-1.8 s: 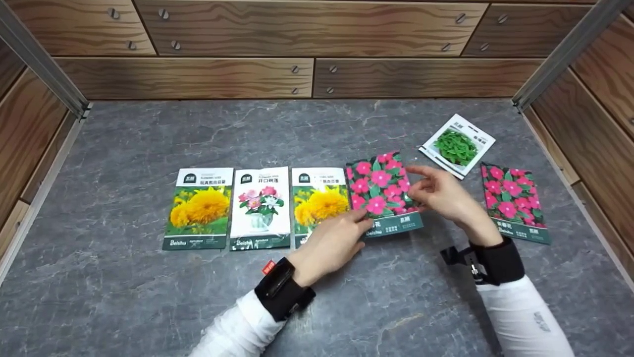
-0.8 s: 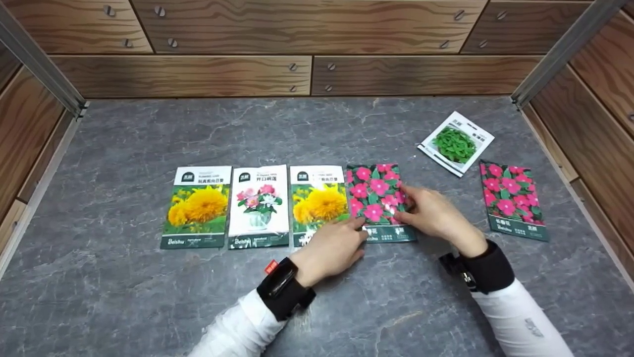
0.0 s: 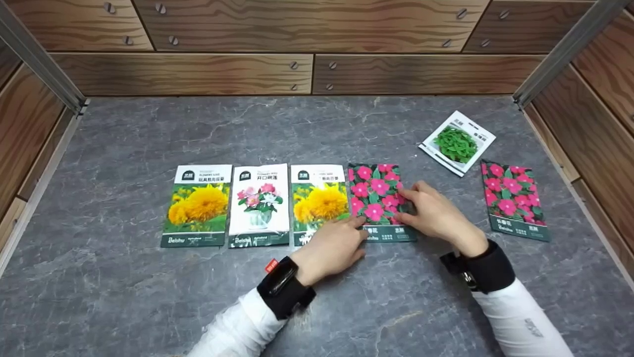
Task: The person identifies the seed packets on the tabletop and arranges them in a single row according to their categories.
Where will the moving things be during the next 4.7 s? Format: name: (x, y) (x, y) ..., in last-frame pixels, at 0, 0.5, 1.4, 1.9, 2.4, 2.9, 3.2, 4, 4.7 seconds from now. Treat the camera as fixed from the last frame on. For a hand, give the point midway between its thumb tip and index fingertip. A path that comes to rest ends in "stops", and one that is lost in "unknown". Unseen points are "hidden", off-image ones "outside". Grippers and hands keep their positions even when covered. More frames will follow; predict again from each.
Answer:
pink periwinkle seed packet: (380, 201) (393, 212) stops
white and green mint seed packet: (457, 143) (457, 143) (458, 142) (431, 134) (379, 126) (375, 127) (372, 125) (372, 127) (371, 133)
left hand: (375, 247) (381, 233) (377, 202) (372, 187) (359, 157) (367, 144) (364, 145) (365, 147) (354, 152)
right hand: (403, 207) (412, 191) (442, 169) (418, 163) (381, 158) (391, 141) (388, 142) (401, 140) (400, 161)

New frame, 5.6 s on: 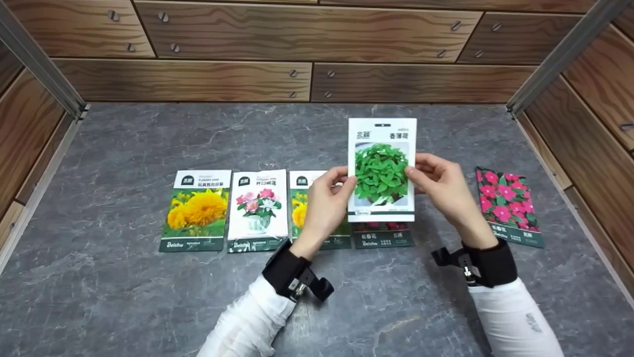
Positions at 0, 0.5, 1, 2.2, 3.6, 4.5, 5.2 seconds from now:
white and green mint seed packet: (381, 170) (383, 173) (397, 178) (450, 181) (440, 203) stops
left hand: (364, 180) (367, 184) (379, 192) (435, 222) (427, 246) (429, 246) (417, 207)
right hand: (411, 170) (412, 175) (425, 175) (474, 176) (455, 201) (451, 208) (456, 204)

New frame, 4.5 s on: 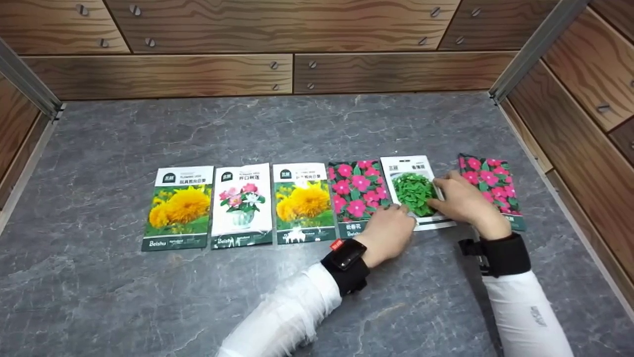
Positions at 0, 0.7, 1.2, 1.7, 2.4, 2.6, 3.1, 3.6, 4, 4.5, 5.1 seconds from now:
pink periwinkle seed packet: (491, 190) (491, 190) (489, 189) (488, 189) (489, 178) (487, 170) (451, 163) (440, 164) (447, 163) (472, 158) (476, 174)
left hand: (414, 234) (400, 195) (391, 181) (392, 181) (394, 174) (395, 173) (413, 173) (418, 177) (422, 175) (446, 167) (472, 220)
right hand: (435, 196) (439, 191) (483, 186) (500, 191) (519, 174) (517, 167) (477, 161) (464, 162) (477, 162) (493, 161) (500, 174)

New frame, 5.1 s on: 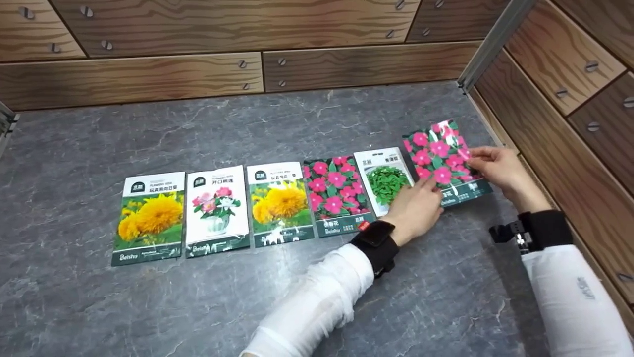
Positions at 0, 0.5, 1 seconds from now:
left hand: (446, 208) (442, 223) (442, 223)
right hand: (471, 162) (467, 171) (465, 174)

